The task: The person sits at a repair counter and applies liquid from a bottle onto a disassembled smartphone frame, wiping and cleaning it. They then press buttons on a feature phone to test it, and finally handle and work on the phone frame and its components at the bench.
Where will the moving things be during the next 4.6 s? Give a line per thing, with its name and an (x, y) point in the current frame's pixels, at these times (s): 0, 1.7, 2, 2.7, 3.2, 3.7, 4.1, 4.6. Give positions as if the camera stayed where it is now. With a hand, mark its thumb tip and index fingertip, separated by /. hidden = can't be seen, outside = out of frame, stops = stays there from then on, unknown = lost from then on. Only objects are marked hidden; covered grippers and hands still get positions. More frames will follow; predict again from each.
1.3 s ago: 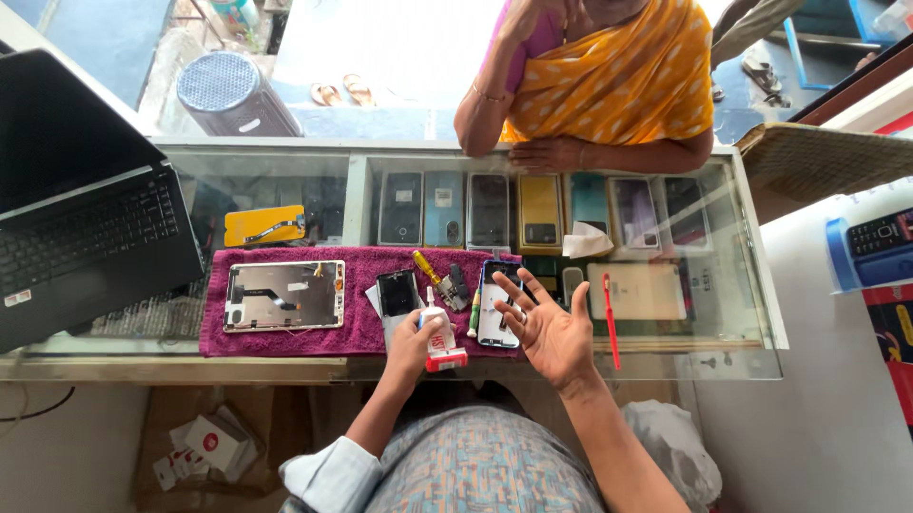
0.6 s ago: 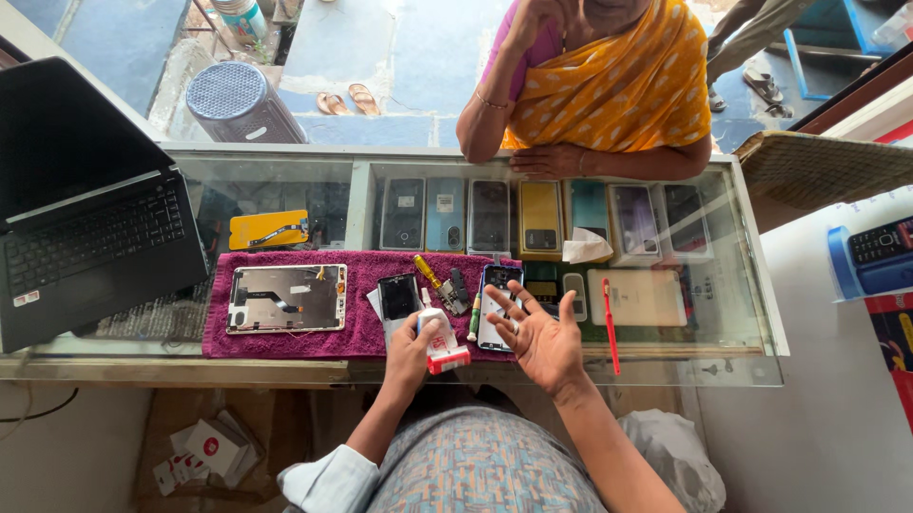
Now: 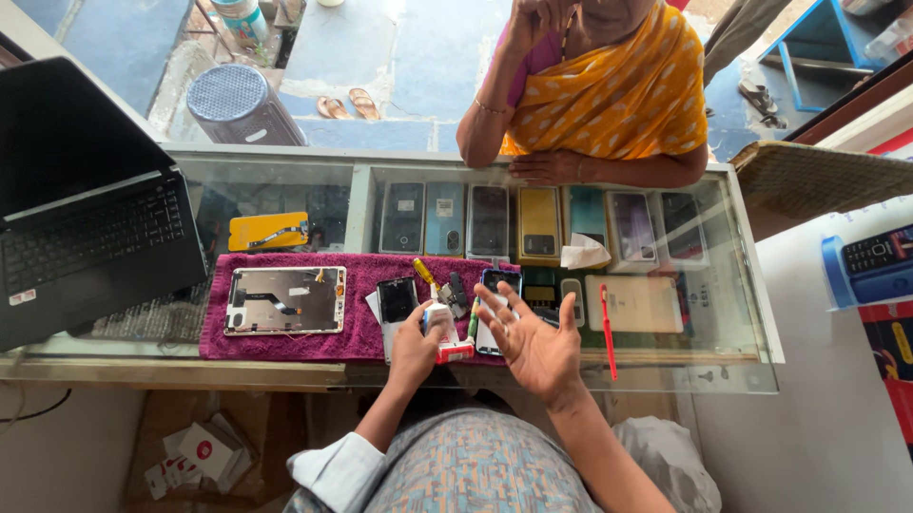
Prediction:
white and red glue tube: (445, 331) (449, 307) stops
left hand: (443, 322)/(435, 298) (412, 378)/(404, 387) (342, 396)/(350, 401) (266, 389)/(256, 377) (251, 291)/(226, 280) (257, 262)/(238, 257) (249, 243)/(234, 238) (233, 251)/(223, 246)
right hand: (579, 289)/(501, 283) (179, 137)/(192, 163) (701, 389)/(674, 413) (439, 331)/(423, 349) (396, 336)/(393, 339) (426, 329)/(423, 327) (407, 326)/(405, 328) (409, 322)/(404, 325)

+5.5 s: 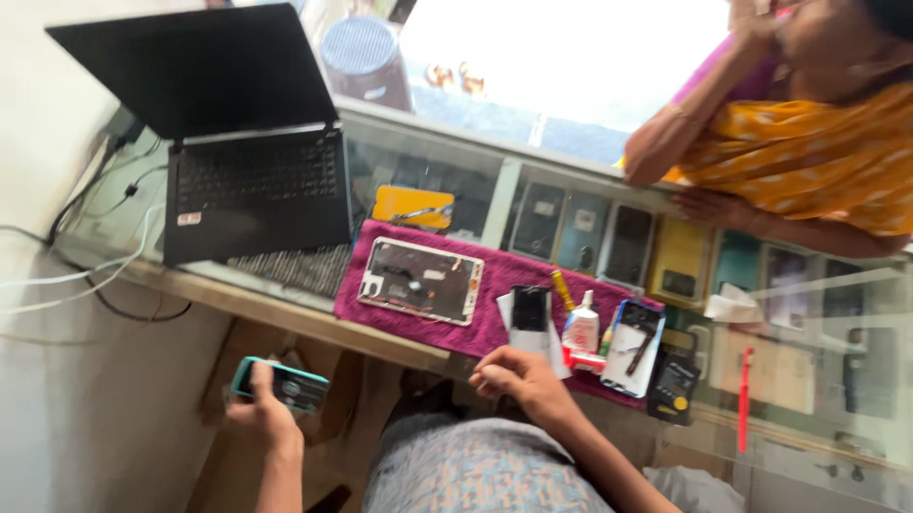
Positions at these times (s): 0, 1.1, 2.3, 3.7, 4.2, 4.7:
teal and black feature phone: (280, 386) (533, 339) (495, 315) (527, 305) (526, 316) (540, 336)
left hand: (257, 359)/(260, 359) (521, 350)/(522, 321) (481, 324)/(488, 285) (509, 314)/(517, 275) (508, 324)/(518, 288) (523, 347)/(533, 306)
right hand: (486, 367)/(479, 370) (549, 358)/(530, 332) (487, 355)/(495, 303) (516, 352)/(529, 289) (513, 362)/(527, 306) (557, 360)/(536, 322)

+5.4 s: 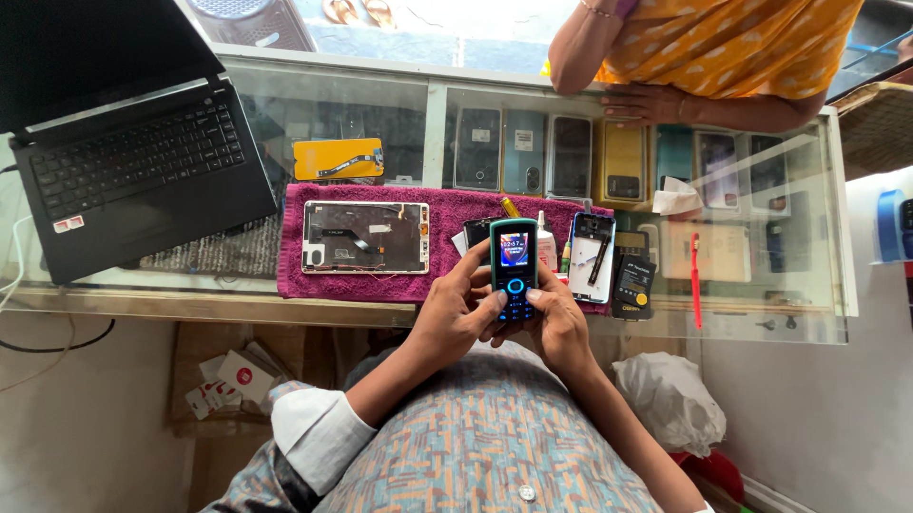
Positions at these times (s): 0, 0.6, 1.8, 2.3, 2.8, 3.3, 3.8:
teal and black feature phone: (514, 269) (498, 267) (491, 267) (481, 265) (478, 264) (480, 262) (478, 254)
left hand: (500, 296)/(497, 235) (489, 296)/(483, 239) (478, 290)/(478, 241) (471, 292)/(465, 238) (468, 292)/(460, 239) (470, 290)/(464, 235) (468, 281)/(462, 229)
right hand: (532, 292)/(503, 262) (519, 297)/(491, 257) (511, 286)/(482, 257) (491, 284)/(468, 257) (486, 282)/(464, 263) (487, 282)/(465, 259) (487, 274)/(465, 250)

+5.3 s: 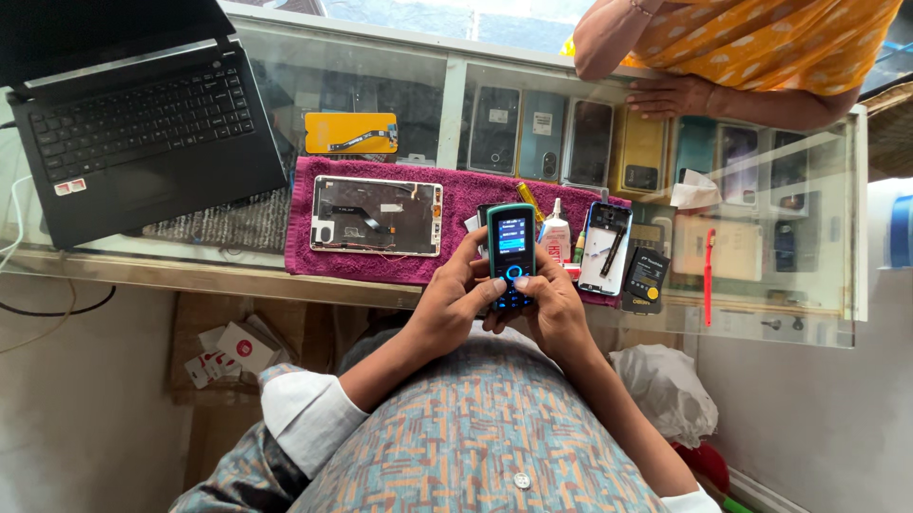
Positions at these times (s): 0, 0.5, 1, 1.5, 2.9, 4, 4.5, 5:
teal and black feature phone: (512, 256) (502, 255) (509, 247) (525, 256) (540, 267) (571, 246) (638, 146) (633, 146)
left hand: (500, 283)/(500, 230) (493, 280)/(492, 226) (498, 273)/(499, 219) (511, 282)/(513, 226) (527, 294)/(518, 238) (538, 263)/(545, 241) (484, 268)/(492, 246) (505, 304)/(501, 286)
right hand: (519, 279)/(498, 251) (513, 277)/(491, 246) (517, 265)/(497, 241) (528, 271)/(510, 248) (539, 277)/(515, 260) (553, 272)/(567, 232) (631, 163)/(644, 126) (620, 153)/(625, 117)

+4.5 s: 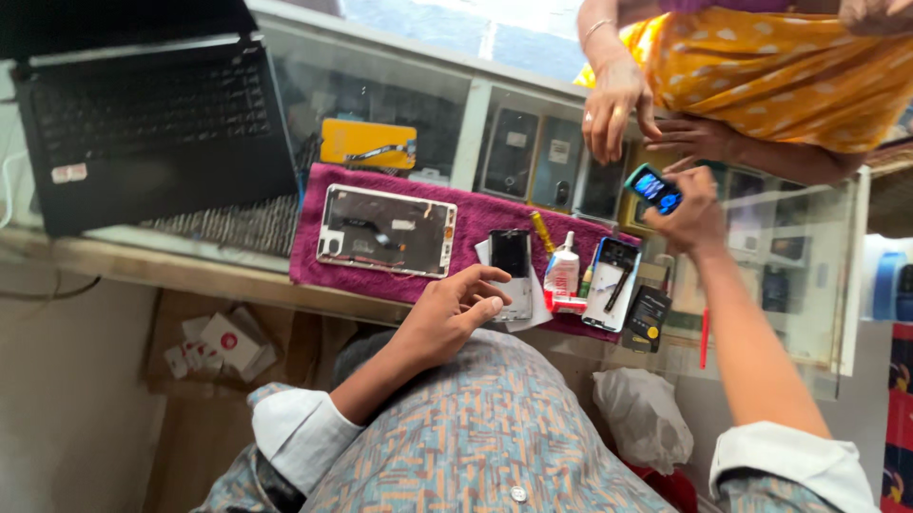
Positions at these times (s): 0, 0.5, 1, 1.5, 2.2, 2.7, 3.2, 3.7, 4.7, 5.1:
teal and black feature phone: (655, 190) (650, 189) (679, 162) stops
left hand: (497, 303)/(505, 279) (513, 338)/(508, 317) (561, 361)/(551, 356) (526, 370)/(533, 369) (487, 344)/(487, 341) (488, 323)/(492, 321) (466, 316)/(472, 313) (454, 319)/(462, 316) (409, 320)/(417, 315) (413, 325)/(421, 319)
right hand: (645, 204)/(662, 169) (635, 192)/(643, 158) (605, 293)/(608, 281) (578, 308)/(580, 299) (593, 266)/(598, 262) (560, 192)/(566, 188) (556, 209)/(558, 205) (565, 177)/(566, 182) (469, 146)/(468, 144) (460, 149)/(469, 148)

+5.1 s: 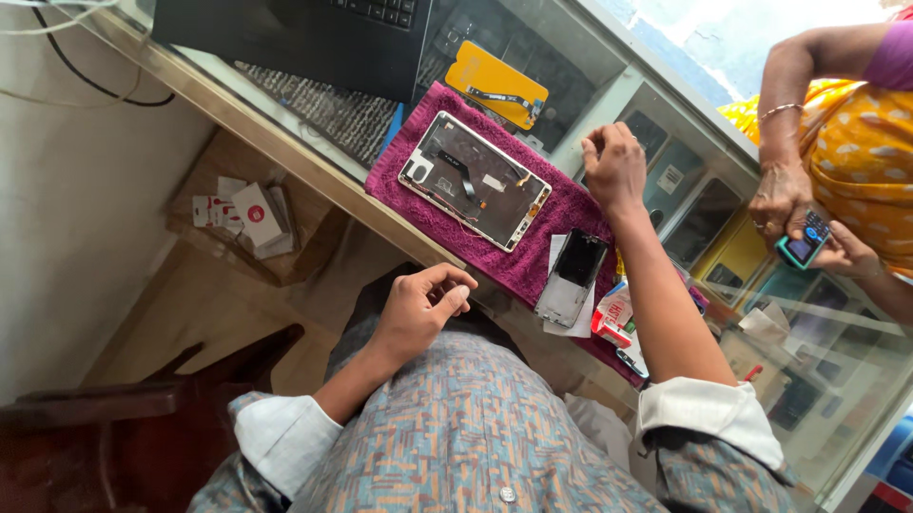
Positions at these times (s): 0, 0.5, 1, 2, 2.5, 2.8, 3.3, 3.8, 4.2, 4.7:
left hand: (463, 289)/(471, 286) (453, 287)/(462, 284) (447, 290)/(455, 288) (438, 290)/(447, 286) (498, 285)/(503, 294) (549, 251)/(574, 274) (587, 265)/(612, 282) (556, 251)/(617, 299) (537, 327)/(538, 310) (544, 323)/(544, 292)
right hand: (580, 134)/(588, 137) (575, 129)/(584, 135) outside outside (638, 187)/(632, 193) (566, 279)/(583, 252) (577, 326)/(576, 263) (562, 325)/(583, 296) (580, 331)/(642, 321) (576, 310)/(653, 299)

